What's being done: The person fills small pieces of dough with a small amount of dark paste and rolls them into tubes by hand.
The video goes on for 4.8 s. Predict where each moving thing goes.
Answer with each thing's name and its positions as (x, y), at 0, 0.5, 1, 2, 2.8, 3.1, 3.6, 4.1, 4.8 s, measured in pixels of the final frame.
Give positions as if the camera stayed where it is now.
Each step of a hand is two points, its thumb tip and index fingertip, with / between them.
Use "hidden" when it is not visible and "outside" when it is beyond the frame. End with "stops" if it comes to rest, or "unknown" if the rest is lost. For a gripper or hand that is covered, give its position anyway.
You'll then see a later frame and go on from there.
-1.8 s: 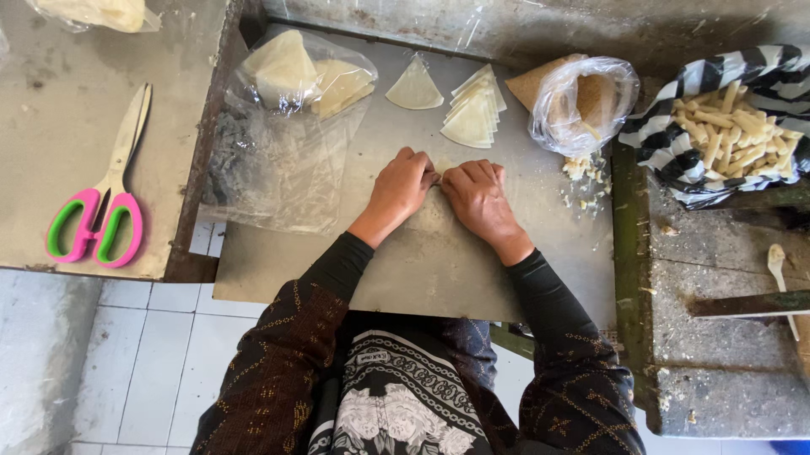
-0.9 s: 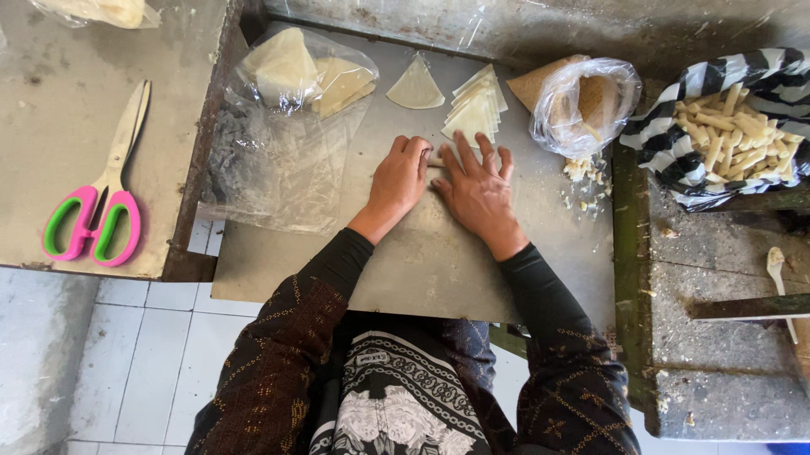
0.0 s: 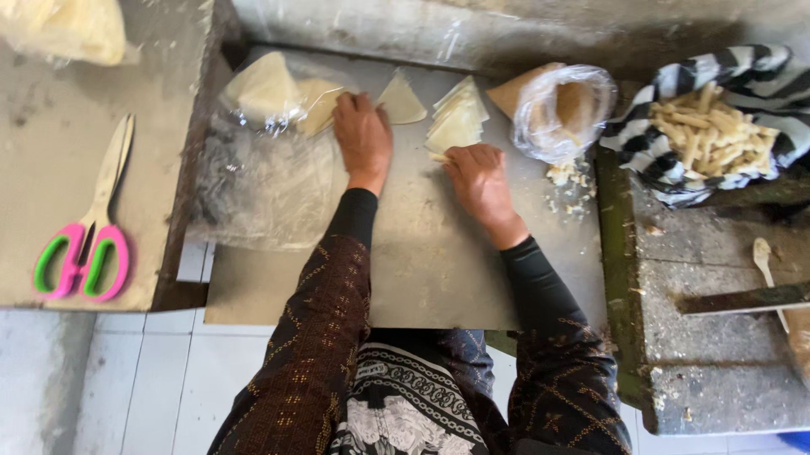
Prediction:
triangular dough wrapper: (401, 101) (404, 100) (408, 101) (425, 102) (436, 93) (452, 69) (459, 151) (440, 198) (426, 197)
small pale plastic spoon: (567, 137) (567, 137) (574, 130) (595, 141) (602, 135) (601, 137) (593, 137) (587, 136) (582, 132)
left hand: (381, 108)/(366, 97) (382, 105)/(379, 94) (383, 99)/(375, 77) (409, 80)/(411, 71) (433, 65)/(433, 64) (448, 50)/(449, 39) (458, 152)/(454, 150) (417, 216)/(412, 201) (404, 198)/(399, 187)
right hand: (447, 167)/(449, 154) (769, 117)/(809, 110) (562, 139)/(573, 134) (592, 139)/(594, 140) (594, 142)/(596, 140) (593, 143)/(597, 139) (591, 145)/(592, 141) (597, 146)/(594, 142) (586, 141)/(583, 136)

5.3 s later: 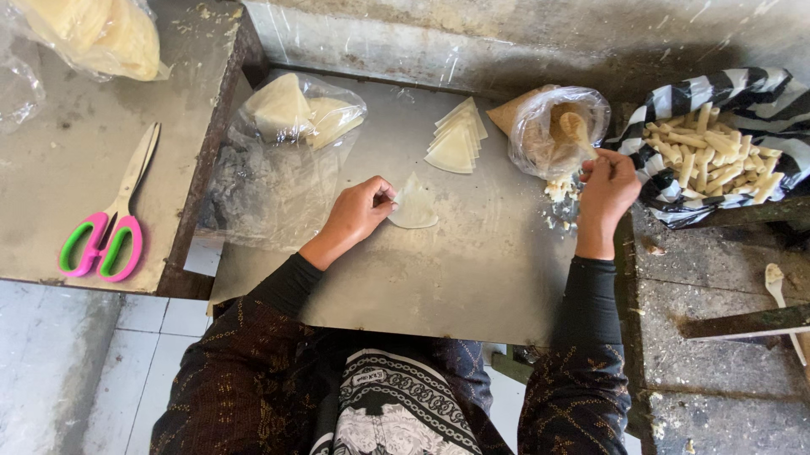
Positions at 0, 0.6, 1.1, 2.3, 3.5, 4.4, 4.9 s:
small pale plastic spoon: (578, 133) (447, 193) (417, 212) (577, 141) (544, 152) stops
left hand: (395, 205)/(389, 198) (388, 206)/(384, 195) (387, 209)/(385, 198) (392, 203)/(392, 200) (402, 216)/(400, 206) (408, 225)/(408, 214) (410, 222)/(408, 217)
right hand: (603, 159)/(596, 153) (484, 202)/(477, 197) (454, 220)/(448, 215) (593, 154)/(601, 147) (419, 222)/(413, 211) (417, 222)/(414, 211) (425, 222)/(422, 215)

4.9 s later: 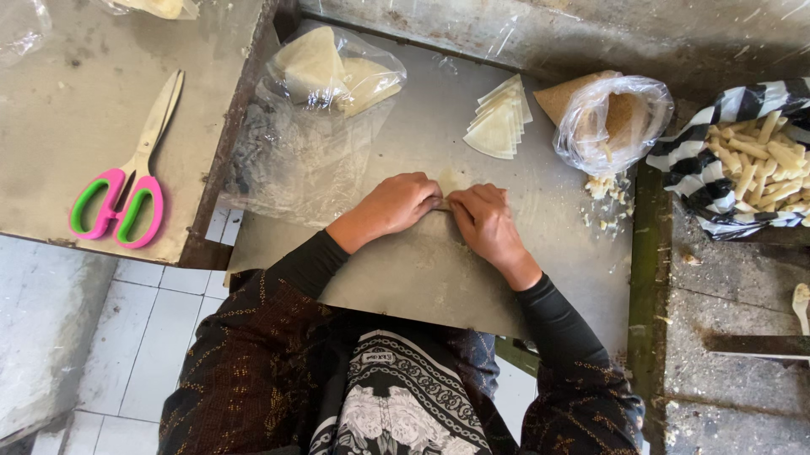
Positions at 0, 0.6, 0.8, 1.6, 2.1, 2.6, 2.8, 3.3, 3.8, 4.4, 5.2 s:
triangular dough wrapper: (444, 197) (444, 195) (442, 191) (447, 189) (445, 186) (446, 181) (447, 179) (442, 168) (446, 156) hidden hidden
left hand: (437, 204)/(435, 198) (436, 207)/(432, 197) (436, 204)/(432, 197) (439, 192)/(432, 186) (438, 193)/(431, 185) (439, 188)/(432, 177) (438, 183)/(431, 176) (438, 156)/(430, 152) (441, 138)/(434, 135) (440, 149)/(434, 145) (440, 153)/(433, 150)
right hand: (455, 205)/(453, 199) (445, 209)/(447, 200) (443, 206)/(446, 197) (448, 195)/(451, 191) (452, 192)/(453, 185) (453, 184)/(452, 177) (452, 185)/(453, 177) (444, 184)/(453, 154) (454, 160)/(453, 142) outside (493, 153)/(492, 150)

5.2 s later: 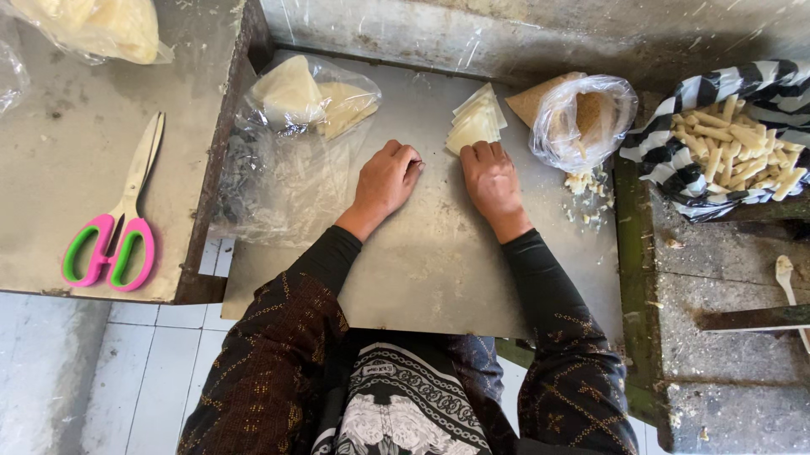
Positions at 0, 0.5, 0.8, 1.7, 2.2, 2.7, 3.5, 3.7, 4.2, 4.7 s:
triangular dough wrapper: (471, 133) (502, 128) (514, 139) (451, 191) stops
small pale plastic spoon: (577, 140) (577, 140) (577, 140) (587, 142) (592, 120) (586, 123) (507, 149) (467, 185) (460, 200) (464, 203)
left hand: (420, 165)/(414, 162) (421, 166)/(416, 163) (427, 170)/(423, 167) (435, 186)/(428, 184) (435, 186)/(427, 185) (434, 185)/(428, 184) (427, 190)/(423, 190) stops
right hand: (472, 160)/(471, 157) (518, 132)/(518, 130) (525, 132)/(522, 128) (588, 143)/(594, 144) (597, 131)/(601, 133) (600, 133)/(597, 135) (536, 164)/(530, 159) (501, 191)/(493, 186) (496, 220)/(485, 201) (492, 221)/(483, 200)

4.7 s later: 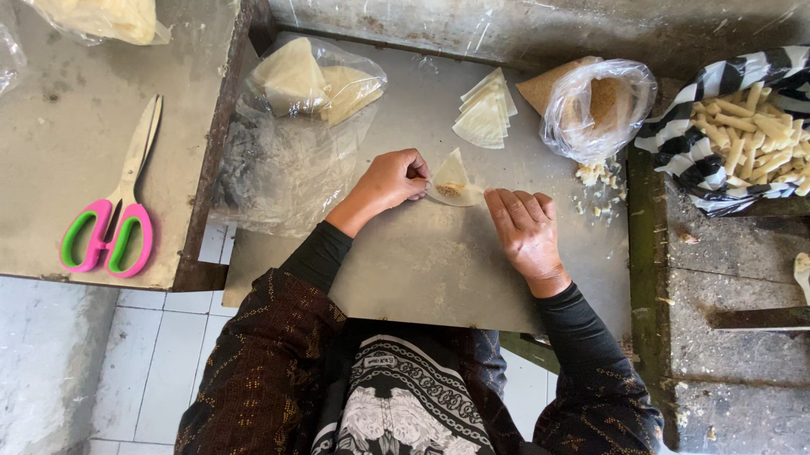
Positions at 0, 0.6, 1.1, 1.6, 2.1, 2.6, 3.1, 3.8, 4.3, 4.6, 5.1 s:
small pale plastic spoon: (468, 193) (562, 148) (594, 128) stops
left hand: (427, 183)/(423, 178) (425, 177)/(423, 176) (429, 174)/(429, 176) (438, 189)/(431, 178) (440, 192)/(437, 185) (439, 194)/(439, 188) (440, 206)/(442, 191) (439, 207)/(440, 192) (442, 204)/(438, 190) (442, 197)/(438, 189) (442, 189)/(438, 181)
right hand: (497, 213)/(488, 190) (593, 168)/(587, 168) (582, 141)/(621, 136) (470, 200)/(469, 191) (463, 196)/(462, 183) (456, 202)/(454, 193) (455, 210)/(456, 192) (456, 203)/(456, 192) (455, 197)/(454, 188) stops

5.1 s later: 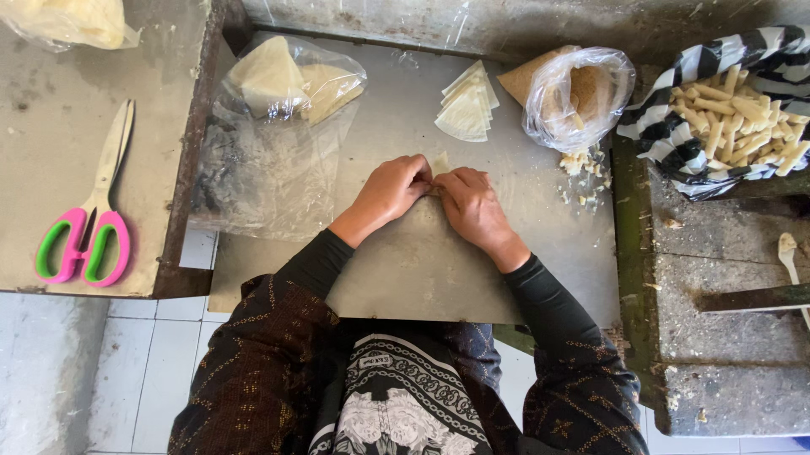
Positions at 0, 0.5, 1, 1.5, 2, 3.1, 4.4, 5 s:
left hand: (428, 187)/(424, 178) (429, 195)/(424, 186) (429, 184)/(423, 178) (430, 173)/(423, 171) (429, 173)/(422, 169) (429, 165)/(424, 160) (433, 170)/(430, 164) (429, 175)/(425, 164)
right hand: (440, 193)/(437, 184) (437, 195)/(437, 187) (439, 189)/(440, 182) (439, 184)/(441, 177) (442, 180)/(445, 174) (430, 194)/(443, 151) (757, 101)/(760, 92) (459, 143)/(458, 140)

